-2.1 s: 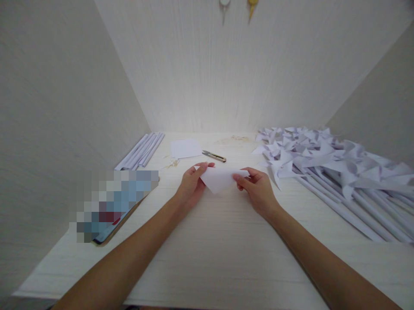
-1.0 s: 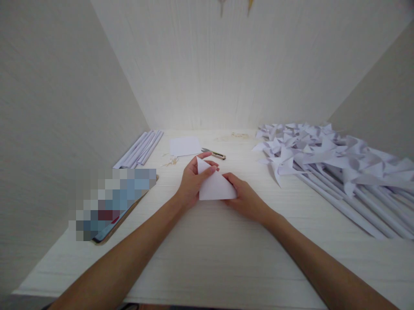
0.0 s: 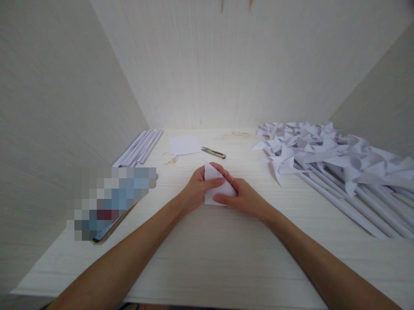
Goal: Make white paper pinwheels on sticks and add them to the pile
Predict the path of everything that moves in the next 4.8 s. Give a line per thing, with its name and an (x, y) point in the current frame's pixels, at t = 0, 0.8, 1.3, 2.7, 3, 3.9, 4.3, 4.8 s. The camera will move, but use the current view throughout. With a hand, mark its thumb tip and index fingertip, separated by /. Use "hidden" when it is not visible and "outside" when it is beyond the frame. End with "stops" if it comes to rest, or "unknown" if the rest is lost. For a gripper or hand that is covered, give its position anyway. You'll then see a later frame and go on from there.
folded white paper triangle: (217, 189) (217, 187) (216, 187) (217, 187) (215, 185) (217, 175) (220, 173) (222, 172)
left hand: (228, 181)/(223, 175) (212, 157)/(223, 159) (210, 157)/(222, 158) (210, 158)/(221, 160) (208, 154)/(215, 163) (192, 157)/(199, 156) (194, 156)/(202, 155) (195, 156)/(203, 155)
right hand: (212, 196)/(213, 193) (213, 194)/(217, 197) (214, 195)/(219, 200) (214, 195)/(219, 200) (215, 197)/(221, 201) (233, 172)/(232, 164) (245, 161)/(236, 164) (247, 159)/(240, 168)

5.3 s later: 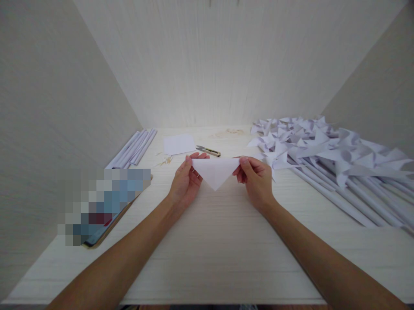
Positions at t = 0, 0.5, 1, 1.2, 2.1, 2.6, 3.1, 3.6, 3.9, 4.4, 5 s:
folded white paper triangle: (215, 171) (219, 169) (218, 172) (219, 173) (220, 172) (220, 173) (219, 173) (223, 173) (224, 176) (223, 174) (221, 174)
left hand: (189, 155)/(196, 155) (190, 155)/(198, 154) (213, 165)/(211, 160) (214, 166)/(210, 163) (214, 167)/(210, 164) (214, 167)/(210, 164) (208, 160)/(211, 161) (205, 158)/(214, 158) (206, 160)/(215, 160) (197, 155)/(211, 155) (196, 155)/(211, 157)
right hand: (241, 157)/(234, 170) (228, 164)/(231, 158) (224, 167)/(231, 166) (229, 164)/(229, 163) (238, 158)/(237, 161) (239, 159)/(239, 164) (240, 159)/(240, 164) (243, 154)/(233, 160) (248, 151)/(227, 156) (247, 151)/(229, 157) (243, 152)/(228, 159)

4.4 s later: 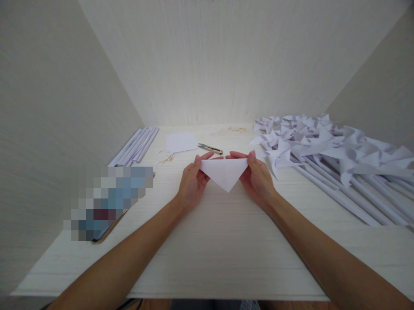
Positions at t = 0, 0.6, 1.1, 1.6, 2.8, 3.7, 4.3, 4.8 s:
folded white paper triangle: (226, 171) (223, 171) (222, 171) (223, 175) (227, 175) (229, 191) stops
left hand: (200, 152)/(213, 153) (198, 153)/(214, 155) (199, 155)/(212, 157) (202, 157)/(215, 160) (219, 170)/(215, 183) (227, 180)/(223, 191) stops
right hand: (250, 149)/(232, 155) (246, 150)/(231, 156) (243, 153)/(231, 158) (243, 150)/(234, 163) (228, 165)/(233, 174) (224, 172)/(227, 180) (228, 166)/(233, 178) (231, 164)/(234, 178)

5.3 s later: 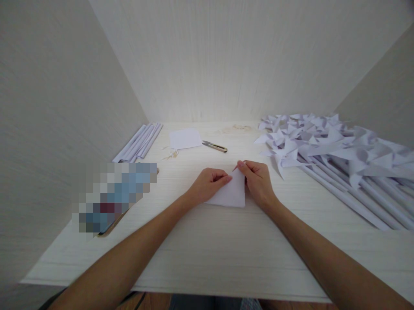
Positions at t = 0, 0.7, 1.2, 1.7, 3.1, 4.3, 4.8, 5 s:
folded white paper triangle: (232, 192) (224, 199) (225, 201) (232, 187) (226, 175) (194, 147) (192, 144) (192, 142)
left hand: (232, 177)/(229, 187) (232, 176)/(225, 188) (233, 178)/(227, 188) (232, 179)/(222, 185) (227, 168)/(227, 175) (197, 150)/(197, 146) (195, 149)/(194, 145) (194, 149)/(193, 145)
right hand: (237, 161)/(242, 178) (227, 168)/(237, 182) (228, 167)/(240, 183) (239, 158)/(245, 174) (231, 163)/(237, 176) (216, 148)/(216, 145) (213, 146)/(218, 143) (216, 150)/(219, 145)

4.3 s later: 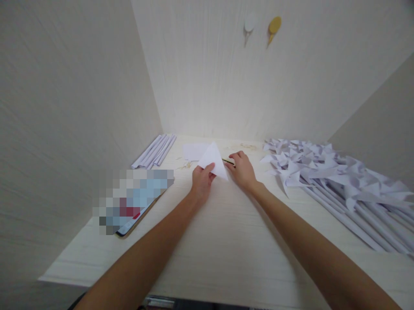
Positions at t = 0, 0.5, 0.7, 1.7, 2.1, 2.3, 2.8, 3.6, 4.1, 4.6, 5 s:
folded white paper triangle: (213, 160) (210, 158) (211, 156) (223, 163) stops
small thread snips: (227, 162) (226, 163) (228, 162) (249, 176) (241, 178) (238, 180) stops
left hand: (216, 163)/(215, 160) (213, 162)/(212, 158) (212, 162)/(211, 158) (230, 171)/(223, 167) (227, 167)/(226, 170) stops
right hand: (228, 163)/(228, 160) (225, 161)/(228, 159) (227, 164)/(230, 161) (238, 184)/(242, 188) (243, 173)/(233, 184) (239, 177)/(233, 188) (238, 177)/(229, 189) (236, 178)/(235, 192) (236, 178)/(237, 193) stops

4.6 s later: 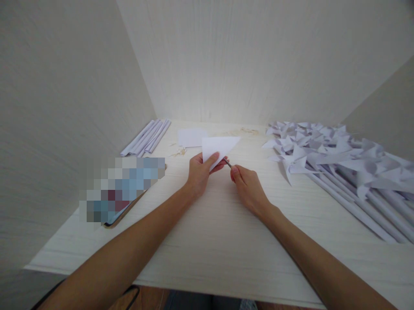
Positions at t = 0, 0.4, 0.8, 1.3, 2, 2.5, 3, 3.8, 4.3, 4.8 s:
folded white paper triangle: (217, 149) (217, 149) (219, 150) (220, 151) (220, 152) (225, 153) (227, 156) (228, 156) (228, 155) (223, 149)
small thread snips: (232, 168) (232, 168) (232, 169) (232, 169) (233, 170) (249, 160) stops
left hand: (220, 152)/(221, 154) (219, 153)/(221, 154) (222, 153)/(222, 155) (223, 155)/(223, 156) (223, 156)/(224, 157) (229, 157)/(226, 160) (232, 162)/(228, 166) (233, 163)/(229, 167) (233, 163)/(229, 169) (228, 157)/(225, 165)
right hand: (231, 166)/(234, 181) (232, 166)/(235, 182) (233, 167)/(236, 183) (234, 167)/(238, 184) (233, 168)/(240, 184) (236, 162)/(235, 170) (232, 167)/(234, 174) stops

